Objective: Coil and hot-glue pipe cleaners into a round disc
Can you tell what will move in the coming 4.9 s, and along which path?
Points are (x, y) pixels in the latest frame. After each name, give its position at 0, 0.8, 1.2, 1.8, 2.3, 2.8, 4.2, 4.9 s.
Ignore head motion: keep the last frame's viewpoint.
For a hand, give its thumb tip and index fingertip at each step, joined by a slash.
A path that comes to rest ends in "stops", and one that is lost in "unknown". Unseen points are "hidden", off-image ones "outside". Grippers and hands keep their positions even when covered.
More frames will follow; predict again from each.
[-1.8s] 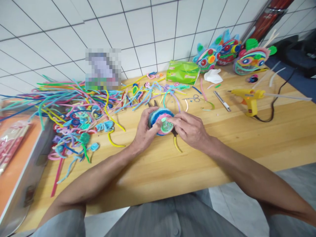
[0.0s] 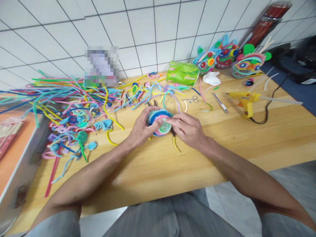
yellow hot glue gun: (246, 100) (246, 100) (246, 100) (246, 100) (246, 100) (246, 100) (245, 95) (195, 121)
right hand: (174, 123)/(162, 121) (175, 122)/(166, 123) (174, 123)/(165, 124) (173, 122)/(165, 122) (173, 122)/(163, 121) (171, 121)/(166, 121) (231, 100)/(234, 103) (192, 127)/(188, 121)

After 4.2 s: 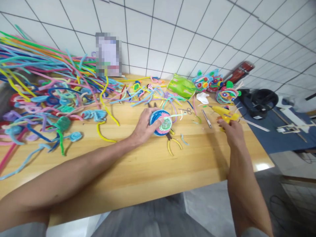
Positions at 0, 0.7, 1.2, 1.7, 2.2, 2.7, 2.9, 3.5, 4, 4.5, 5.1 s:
yellow hot glue gun: (226, 116) (191, 127) (192, 126) (192, 127) (192, 127) (192, 127) (193, 127) (194, 127) (229, 110) (222, 118) (223, 117)
right hand: (217, 117)/(217, 120) (188, 133)/(186, 127) (188, 132)/(186, 128) (188, 133)/(186, 130) (188, 133)/(186, 133) (187, 132)/(186, 132) (188, 133)/(187, 134) (188, 132)/(189, 135) (217, 117)/(216, 115) (219, 125)/(222, 127) (176, 121)/(171, 118)

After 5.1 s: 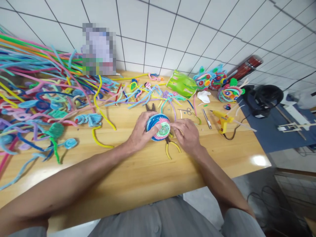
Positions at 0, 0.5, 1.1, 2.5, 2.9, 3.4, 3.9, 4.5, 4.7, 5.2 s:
left hand: (160, 125)/(158, 115) (161, 125)/(157, 115) (161, 128)/(161, 116) (162, 133)/(160, 119) (163, 135)/(164, 119) (166, 132)/(161, 122) (164, 130)/(160, 120) (163, 131)/(160, 121) (166, 131)/(160, 121) (168, 131)/(159, 121)
right hand: (175, 127)/(169, 124) (174, 130)/(166, 126) (175, 131)/(165, 127) (174, 132)/(167, 129) (175, 131)/(168, 129) (172, 134)/(165, 133) (165, 139)/(169, 129) (163, 138)/(168, 128) (164, 138)/(168, 129) (174, 134)/(168, 132)

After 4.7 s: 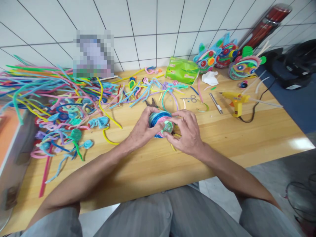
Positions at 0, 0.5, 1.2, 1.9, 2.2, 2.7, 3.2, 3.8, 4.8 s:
right hand: (165, 130)/(166, 120) (175, 124)/(168, 124) (175, 124)/(168, 124) (175, 125)/(168, 125) (175, 125)/(168, 124) (174, 125)/(167, 125) (175, 123)/(169, 123) (174, 124)/(168, 124) (174, 121)/(169, 122)

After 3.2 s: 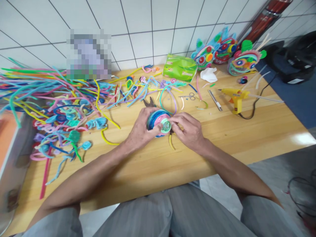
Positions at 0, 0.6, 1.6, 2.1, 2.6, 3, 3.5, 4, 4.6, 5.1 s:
left hand: (161, 124)/(159, 111) (163, 123)/(160, 112) (161, 122)/(161, 110) (161, 125)/(163, 112) (160, 125)/(165, 121) (159, 124)/(164, 120) (159, 124)/(164, 120) (159, 124)/(164, 119) (158, 120)/(164, 114) (157, 118)/(164, 114)
right hand: (172, 122)/(166, 122) (172, 123)/(165, 123) (172, 120)/(166, 121) (170, 120)/(164, 121) (169, 123)/(164, 120) (168, 127)/(163, 120) (166, 127)/(163, 119) (167, 126)/(163, 118) (165, 123)/(163, 116) (164, 121)/(164, 112)

